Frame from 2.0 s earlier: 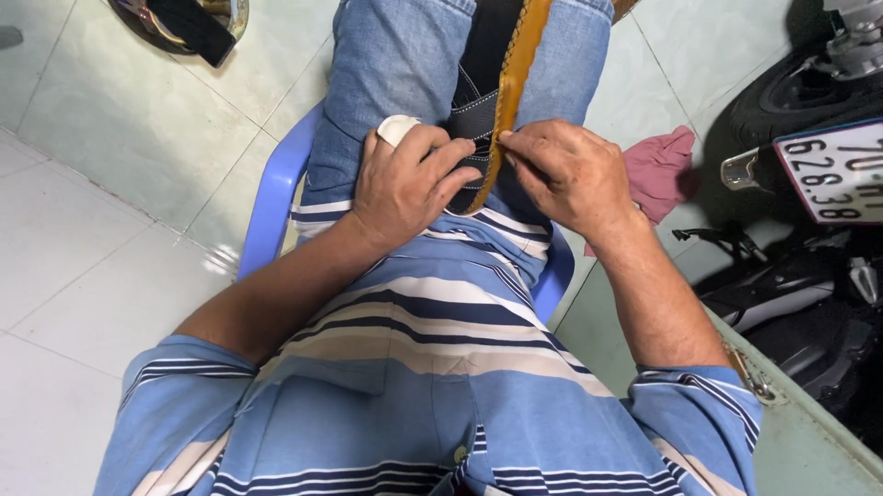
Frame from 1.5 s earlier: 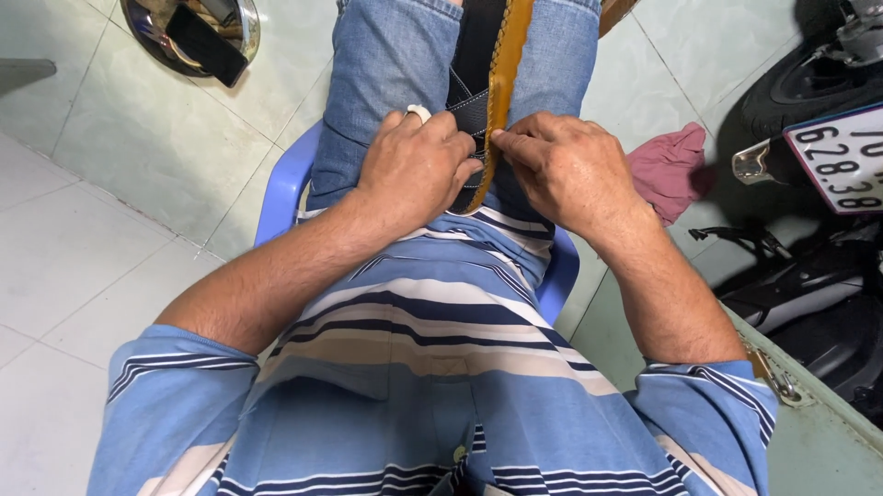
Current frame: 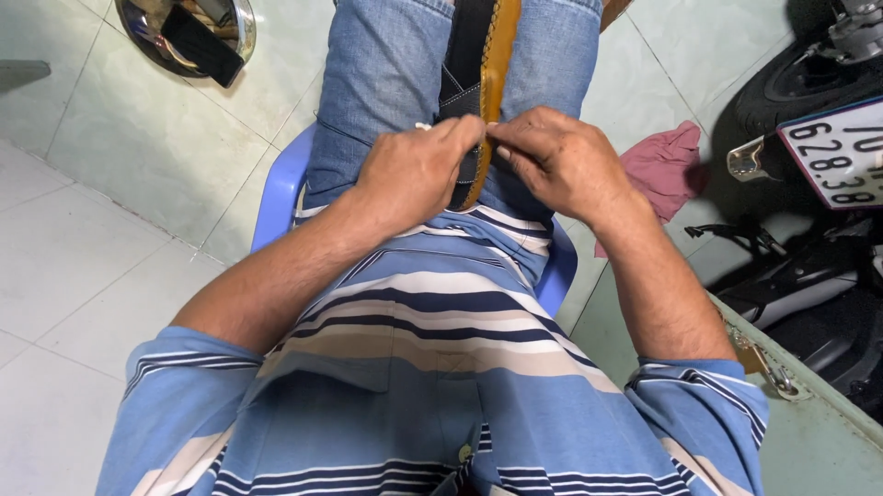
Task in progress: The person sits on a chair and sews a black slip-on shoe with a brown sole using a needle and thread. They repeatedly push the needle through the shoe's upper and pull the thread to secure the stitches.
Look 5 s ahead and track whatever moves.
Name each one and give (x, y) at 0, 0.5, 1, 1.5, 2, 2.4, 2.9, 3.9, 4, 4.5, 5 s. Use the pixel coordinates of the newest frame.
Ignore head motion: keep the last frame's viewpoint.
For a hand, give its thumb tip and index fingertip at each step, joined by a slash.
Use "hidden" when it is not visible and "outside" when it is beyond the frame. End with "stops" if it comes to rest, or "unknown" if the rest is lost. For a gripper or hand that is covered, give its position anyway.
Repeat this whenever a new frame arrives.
wooden-handled stitching awl: (496, 131) (494, 139) hidden hidden hidden (544, 149) (540, 162) (750, 81) (775, 71) (533, 132) (536, 151)
thin dark thread: hidden hidden hidden hidden (492, 135) (485, 133) (501, 135) (517, 136) (519, 136) (504, 134) (496, 140)
left hand: (449, 154)/(470, 145) (449, 152)/(448, 134) (454, 154)/(446, 137) (447, 145)/(451, 116) (445, 138)/(483, 103) (439, 141)/(441, 105) (438, 163)/(424, 129) (409, 168)/(414, 163) (423, 170)/(418, 166) (372, 184)/(402, 199) (443, 167)/(435, 134)
right hand: (506, 151)/(489, 124) (501, 145)/(489, 126) (508, 152)/(480, 127) (492, 142)/(473, 123) (554, 176)/(521, 126) (512, 153)/(516, 127) (533, 139)/(524, 148) unknown

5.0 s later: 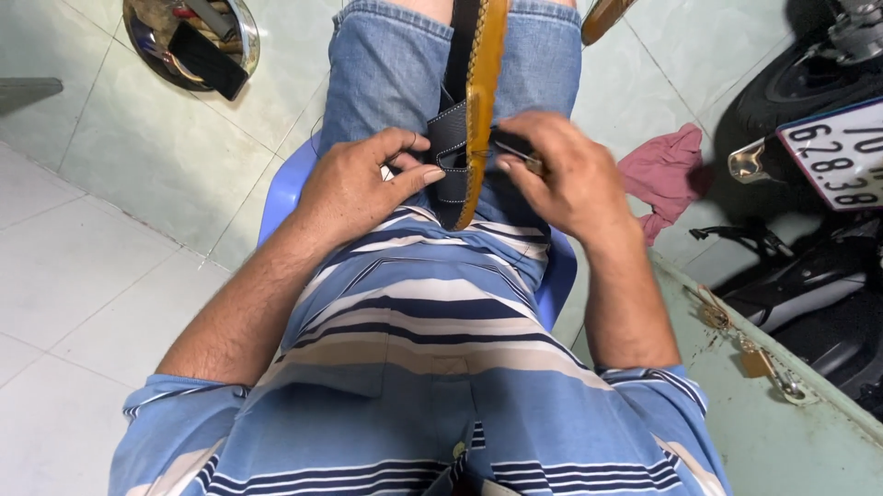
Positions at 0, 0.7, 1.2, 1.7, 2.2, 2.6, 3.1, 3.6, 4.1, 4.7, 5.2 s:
wooden-handled stitching awl: (528, 161) (526, 165) (518, 161) (514, 167) (517, 155) (519, 143) (507, 149) (505, 153) (503, 153) (499, 150) (499, 145)
thin dark thread: (488, 152) (425, 164) (446, 159) (475, 161) (391, 147) (391, 149) hidden hidden hidden hidden hidden
left hand: (436, 179)/(429, 147) (410, 182)/(412, 182) (425, 177)/(438, 153) (440, 160)/(448, 141) (202, 106)/(226, 85) (171, 138)/(161, 139) (421, 184)/(437, 168) (463, 172)/(462, 146) (465, 176)/(462, 125) (469, 172)/(475, 126) (459, 170)/(460, 121)
right hand: (506, 161)/(506, 133) (489, 161)/(490, 158) (486, 159)/(488, 155) (484, 160)/(486, 155) (631, 121)/(597, 59) (543, 162)/(508, 135) (519, 158)/(493, 142) (512, 155)/(492, 147) (518, 159)/(490, 149) (517, 158)/(494, 147) (496, 147)/(486, 144)

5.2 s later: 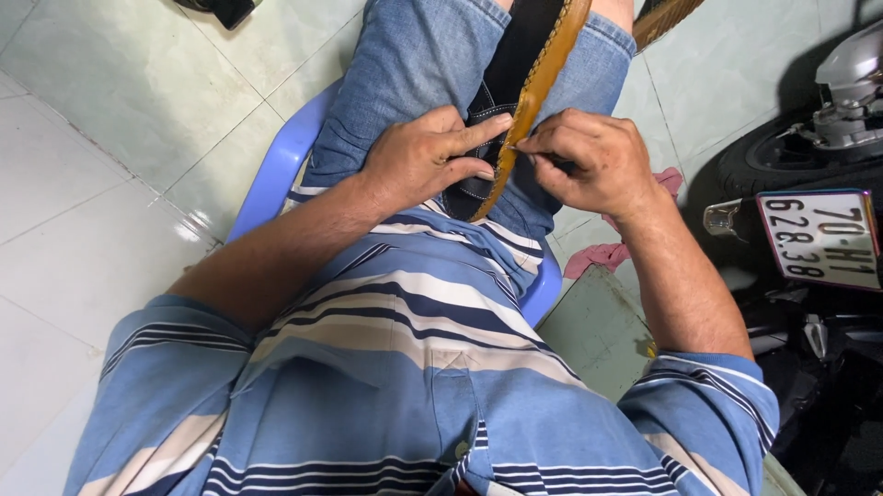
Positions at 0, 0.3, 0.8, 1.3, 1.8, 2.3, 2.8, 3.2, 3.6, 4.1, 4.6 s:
black sandal with brown sole: (516, 96) (516, 101) (526, 112) (525, 111) (517, 112) (521, 108) (513, 100) (511, 103) (513, 95) (510, 95) (534, 95)
wooden-handled stitching awl: (535, 154) (534, 156) (539, 166) hidden hidden hidden (579, 174) (551, 185) (572, 134) (561, 165) (566, 153)
thin dark thread: hidden hidden hidden hidden hidden hidden (532, 147) (497, 170) (521, 137) (524, 148) (535, 141)
left hand: (488, 170)/(505, 121) (490, 170)/(504, 118) (494, 183)/(497, 158) (471, 188)/(475, 182) (480, 149)/(479, 124) (486, 163)/(522, 144) (470, 145)/(507, 120) (453, 186)/(472, 138) (469, 127)/(465, 119) (444, 171)/(449, 168) (463, 171)/(479, 154)
right hand: (531, 155)/(523, 150) (524, 155)/(522, 148) (529, 165)/(528, 150) (531, 163)/(526, 154) (524, 162)/(524, 150) (528, 175)/(517, 153) (546, 185)/(563, 140) (508, 178)/(506, 165) (560, 118)/(557, 123) (548, 148)/(559, 114) (532, 148)/(539, 141)

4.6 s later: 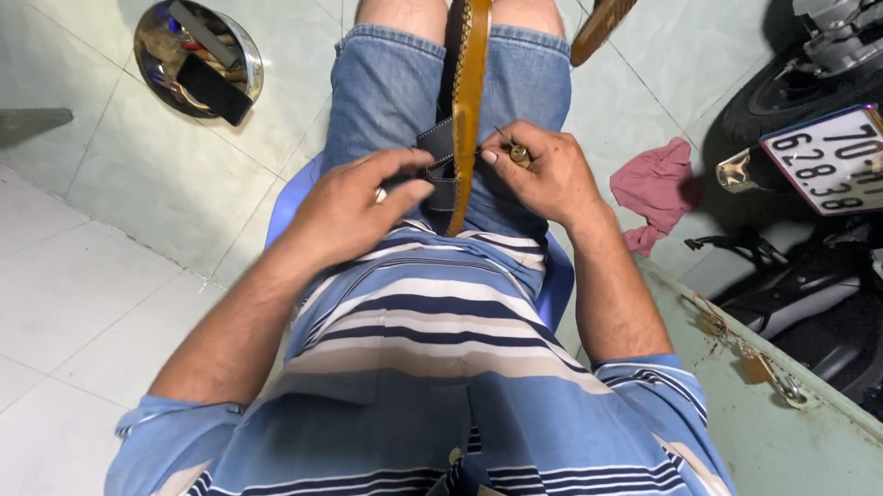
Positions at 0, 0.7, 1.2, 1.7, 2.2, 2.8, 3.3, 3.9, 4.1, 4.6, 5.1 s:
black sandal with brown sole: (461, 110) (460, 119) (465, 120) (469, 119) (469, 120) (469, 122) (466, 126) (461, 125) (461, 132) (465, 125) (465, 125)
wooden-handled stitching awl: (517, 152) (539, 172) (492, 162) (497, 155) (497, 155) hidden hidden hidden hidden (529, 151) (529, 151)
thin dark thread: (480, 149) (489, 164) hidden hidden hidden hidden hidden hidden hidden (575, 99) (578, 104)
left hand: (416, 189)/(429, 172) (334, 170)/(356, 167) (455, 182)/(444, 112) (462, 181)/(463, 109) (463, 183)/(460, 92) (473, 182)/(473, 94) (466, 188)/(465, 96) (462, 190)/(463, 97) (462, 193)/(458, 102) (403, 207)/(398, 174) (440, 233)/(443, 203)
right hand: (486, 155)/(491, 147) (507, 174)/(508, 158) (514, 173)/(482, 148) (520, 167)/(486, 145) (518, 163)/(487, 144) (500, 164)/(492, 148) (502, 158)/(481, 142) (486, 153)/(483, 143) (481, 154)/(484, 147) (654, 111)/(640, 95) (514, 186)/(517, 179)

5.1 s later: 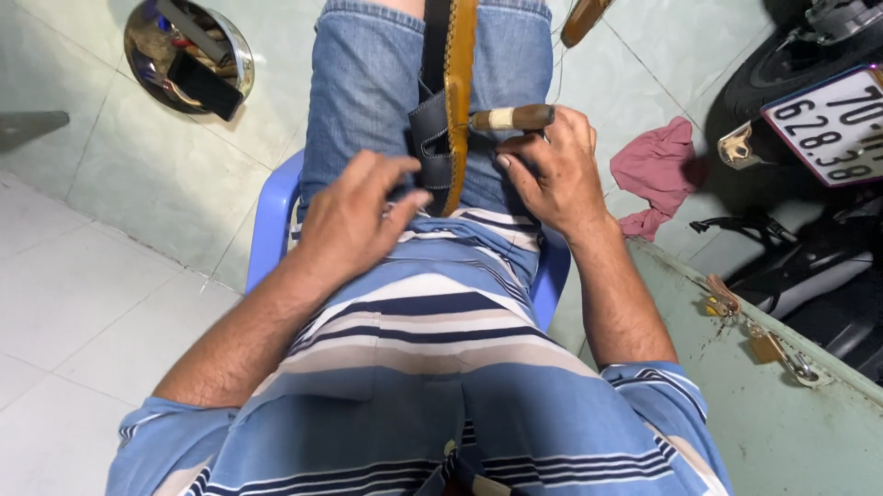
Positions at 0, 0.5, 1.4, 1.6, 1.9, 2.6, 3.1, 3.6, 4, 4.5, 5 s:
wooden-handled stitching awl: (509, 118) (509, 118) (468, 119) (465, 108) (464, 111) hidden hidden hidden hidden hidden hidden
thin dark thread: (560, 69) (471, 195) hidden hidden hidden hidden hidden hidden hidden hidden hidden
left hand: (421, 207)/(423, 177) (425, 237)/(429, 218) (371, 185)/(373, 176) (374, 190)/(381, 190) (402, 147)/(413, 134) (428, 151)/(409, 131) (437, 151)/(418, 136) (426, 150)/(415, 138) (416, 151)/(409, 140) (424, 149)/(412, 140) (419, 157)/(407, 154)
right hand: (498, 159)/(500, 151) (488, 196)/(481, 191) (479, 138)/(461, 114) (472, 132)/(455, 120) (473, 126)/(456, 109) (463, 116)/(456, 115) (457, 115)/(460, 114) (456, 110)/(464, 114) (442, 106)/(454, 102) (440, 112)/(458, 108) (460, 122)/(457, 118)

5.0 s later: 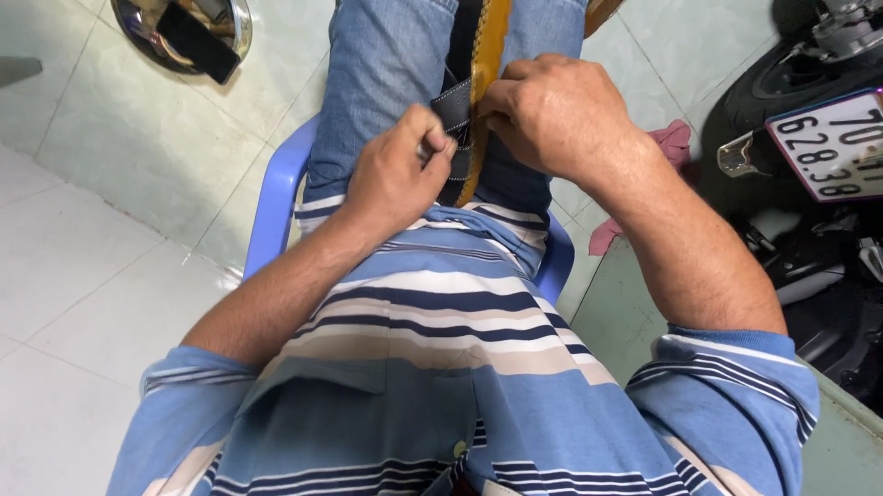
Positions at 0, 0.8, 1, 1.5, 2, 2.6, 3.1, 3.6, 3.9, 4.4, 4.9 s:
black sandal with brown sole: (470, 88) (464, 95) (462, 95) (465, 93) (470, 88) (470, 88) (478, 93) (492, 82) (494, 50) (499, 50) (491, 58)
wooden-handled stitching awl: hidden hidden hidden hidden hidden (526, 116) (503, 125) (520, 129) (524, 137) (521, 146) (523, 133)
thin dark thread: hidden hidden hidden hidden (453, 157) (480, 225) (482, 241) (482, 241) (489, 230) (498, 219) (488, 220)
left hand: (447, 147)/(436, 144) (453, 143)/(438, 140) (451, 148)/(437, 144) (447, 164)/(444, 159) (437, 165)/(416, 164) (467, 240)/(472, 237) (469, 171)/(452, 93) (480, 148)/(475, 92) (497, 171)/(496, 158) (490, 134)/(504, 117) (456, 124)/(472, 98)
right hand: (492, 114)/(488, 109) (482, 114)/(483, 106) (469, 114)/(482, 104) (478, 107)/(492, 105) (482, 116)/(494, 103) (510, 147)/(514, 133) (505, 139)/(511, 100) (510, 142)/(518, 118) stops

